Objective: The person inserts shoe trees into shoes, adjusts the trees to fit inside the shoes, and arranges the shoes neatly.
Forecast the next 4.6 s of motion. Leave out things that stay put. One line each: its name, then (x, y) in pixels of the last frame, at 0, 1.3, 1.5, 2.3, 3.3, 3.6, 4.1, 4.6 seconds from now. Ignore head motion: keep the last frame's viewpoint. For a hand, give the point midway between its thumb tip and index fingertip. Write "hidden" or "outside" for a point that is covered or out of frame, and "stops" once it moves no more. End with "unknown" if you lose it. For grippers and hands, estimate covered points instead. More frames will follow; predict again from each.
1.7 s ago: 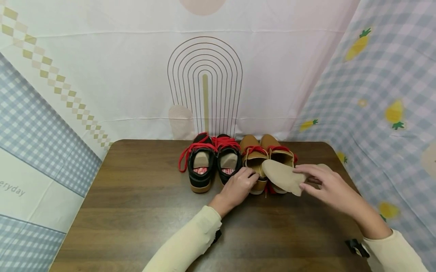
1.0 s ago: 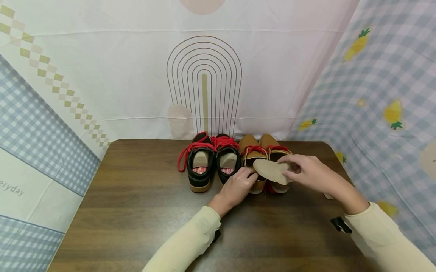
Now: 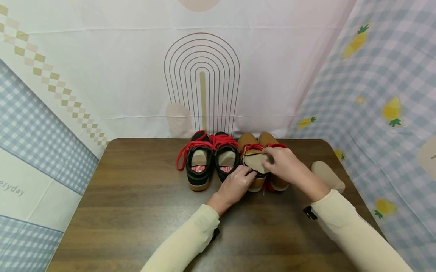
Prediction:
right hand: (263, 158) (259, 158) (256, 160) (258, 163) (261, 165) (260, 165) (262, 167) (278, 168)

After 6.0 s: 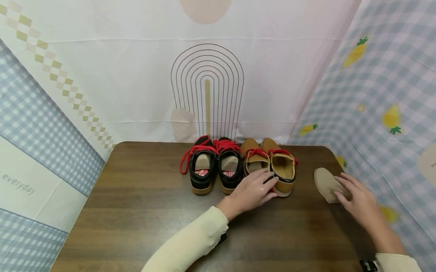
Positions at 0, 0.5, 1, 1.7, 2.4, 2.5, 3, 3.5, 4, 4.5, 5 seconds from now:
beige shoe tree: (329, 186) (329, 186) (327, 185) (327, 186) (328, 186) (328, 185) (322, 178) (311, 175) (303, 180) (297, 174) (289, 168)
left hand: (279, 186) (286, 183) (287, 183) (287, 180) stops
right hand: (336, 185) (335, 193) (337, 194) (335, 194) (334, 194) (334, 194) (331, 190) (322, 188) (315, 188) (307, 178) (297, 169)

